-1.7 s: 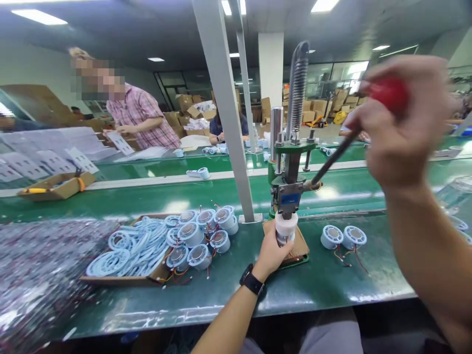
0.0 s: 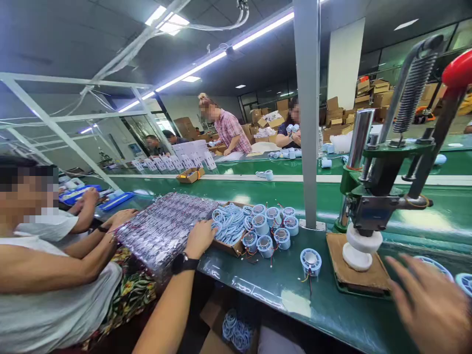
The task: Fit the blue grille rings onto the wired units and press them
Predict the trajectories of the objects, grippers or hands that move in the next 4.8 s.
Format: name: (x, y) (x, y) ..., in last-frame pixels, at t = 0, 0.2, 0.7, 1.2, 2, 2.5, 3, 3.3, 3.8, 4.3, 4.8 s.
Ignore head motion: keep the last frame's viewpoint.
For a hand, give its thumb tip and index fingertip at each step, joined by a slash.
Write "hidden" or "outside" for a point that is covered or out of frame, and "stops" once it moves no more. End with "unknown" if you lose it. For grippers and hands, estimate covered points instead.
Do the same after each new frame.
blue wired unit: (310, 262) (309, 259) (326, 292) (330, 294) (331, 296) (331, 291) stops
blue grille ring: hidden (212, 227) (217, 230) (298, 278) (314, 282) (321, 290) (333, 333) (328, 323) (329, 331) (332, 330) (330, 326)
left hand: (221, 222)/(219, 215) (218, 224)/(216, 219) (226, 224)/(229, 221) (297, 286)/(306, 262) (320, 306)/(302, 262) (328, 320)/(308, 269) outside/(316, 295) (339, 321)/(333, 325) (319, 301)/(328, 318) (317, 304)/(326, 303) (320, 310)/(328, 301)
right hand: (384, 279)/(377, 258) (309, 271)/(301, 254) (324, 301)/(312, 288) (331, 306)/(315, 294) (329, 303)/(327, 278) (340, 313)/(345, 277) (342, 330)/(321, 291) (332, 334)/(324, 284) (335, 317)/(320, 278) (336, 306)/(325, 274) (332, 304)/(321, 275)

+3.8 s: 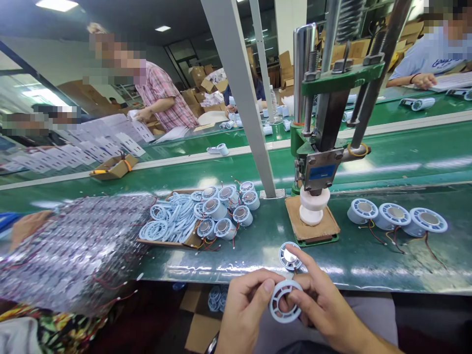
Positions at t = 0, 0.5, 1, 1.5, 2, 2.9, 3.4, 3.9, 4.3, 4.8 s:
blue grille ring: (286, 301) (290, 296) (288, 292) (272, 308) (183, 287) hidden hidden hidden hidden hidden
blue grille ring: hidden hidden hidden hidden hidden (137, 228) (286, 299) (289, 290) (285, 290) (281, 291)
left hand: (274, 278)/(286, 286) (274, 280)/(284, 272) (276, 286)/(286, 268) (263, 305)/(266, 291) (193, 279)/(188, 278) (140, 224)/(142, 225) (271, 290)/(279, 284) (293, 317)/(274, 268) (295, 313)/(275, 268) (291, 319)/(276, 268)
right hand: (290, 288)/(279, 248) (291, 277)/(284, 240) (288, 274)/(281, 243) (280, 293)/(273, 262) (294, 252)/(292, 233) (292, 267)/(285, 246) (287, 285)/(278, 270) (294, 282)/(285, 263) (297, 277)/(279, 267) (305, 269)/(297, 247)

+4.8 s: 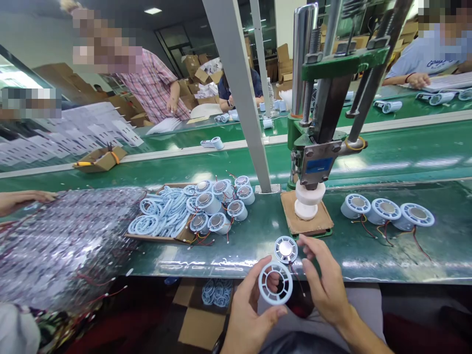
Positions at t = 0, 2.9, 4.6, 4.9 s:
press lever with red knob: (389, 39) outside hidden (393, 23)
blue wired unit: (285, 251) (306, 202) (357, 199) (357, 199)
blue grille ring: (275, 283) (308, 194) (359, 195) (359, 195)
left hand: (284, 310)/(270, 262) (315, 214)/(308, 190) (169, 207)/(171, 199) (147, 214)/(141, 209)

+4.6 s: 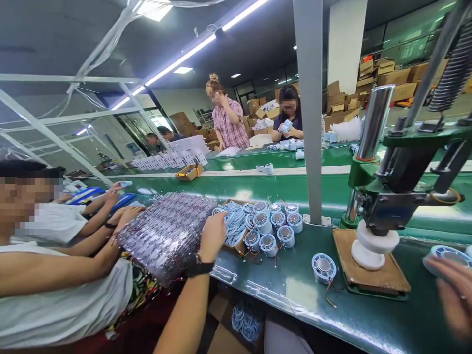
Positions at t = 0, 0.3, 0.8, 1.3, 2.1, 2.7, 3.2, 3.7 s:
blue wired unit: (324, 267) (317, 265) (330, 292) (342, 309) (340, 310) (342, 310) (346, 320) (343, 265)
blue grille ring: hidden (211, 227) (299, 286) (305, 280) (342, 304) (343, 304) (347, 316) (347, 261)
left hand: (234, 220)/(235, 214) (217, 222)/(213, 217) (287, 277)/(288, 270) (308, 295)/(307, 266) (345, 315)/(315, 268) (345, 321)/(335, 285) (349, 336)/(339, 291) (357, 278)/(348, 251)

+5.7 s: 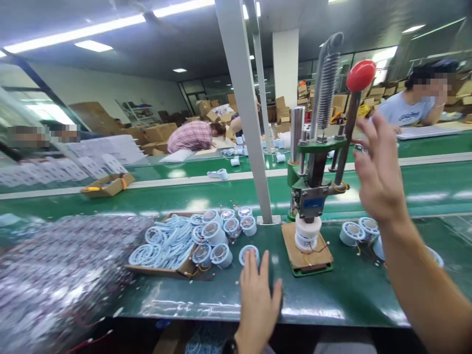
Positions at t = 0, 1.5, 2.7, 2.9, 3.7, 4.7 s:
blue wired unit: (249, 257) (272, 260) (284, 289) (284, 292) (289, 302) (293, 310)
blue grille ring: hidden (253, 282) (284, 283) (283, 287) (289, 297) (295, 308)
left hand: (273, 277)/(268, 250) (253, 292)/(257, 282) (285, 303)/(278, 268) (285, 304)/(272, 269) (299, 327)/(276, 281) outside/(283, 291)
right hand: (357, 153)/(366, 112) (273, 268)/(259, 257) (287, 295)/(301, 262) (287, 300)/(285, 270) (292, 317)/(316, 274) (290, 329)/(295, 287)

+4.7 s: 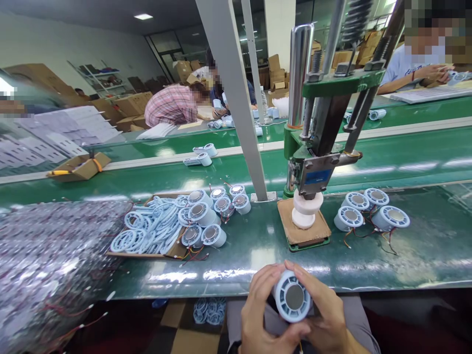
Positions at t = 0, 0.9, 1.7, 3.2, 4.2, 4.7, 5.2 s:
press lever with red knob: (385, 51) (385, 51) (402, 12) (389, 32) stops
blue wired unit: (291, 296) (291, 300) (289, 210) (304, 214) (344, 215) (347, 216) hidden
blue wired unit: (214, 236) (214, 236) (214, 236) (214, 236) (214, 236) (274, 256) (281, 259)
blue grille ring: (294, 297) (292, 300) (290, 207) (304, 206) (345, 211) (349, 213) hidden
blue grille ring: hidden hidden hidden hidden (249, 261) (245, 261) (268, 291)
left hand: (306, 338)/(279, 274) (263, 271)/(286, 276) (301, 216)/(291, 198) (172, 234)/(187, 220) (244, 262)/(248, 245) (247, 273)/(245, 247) (280, 323)/(244, 273)
right hand: (288, 311)/(293, 272) (289, 302)/(291, 273) unknown

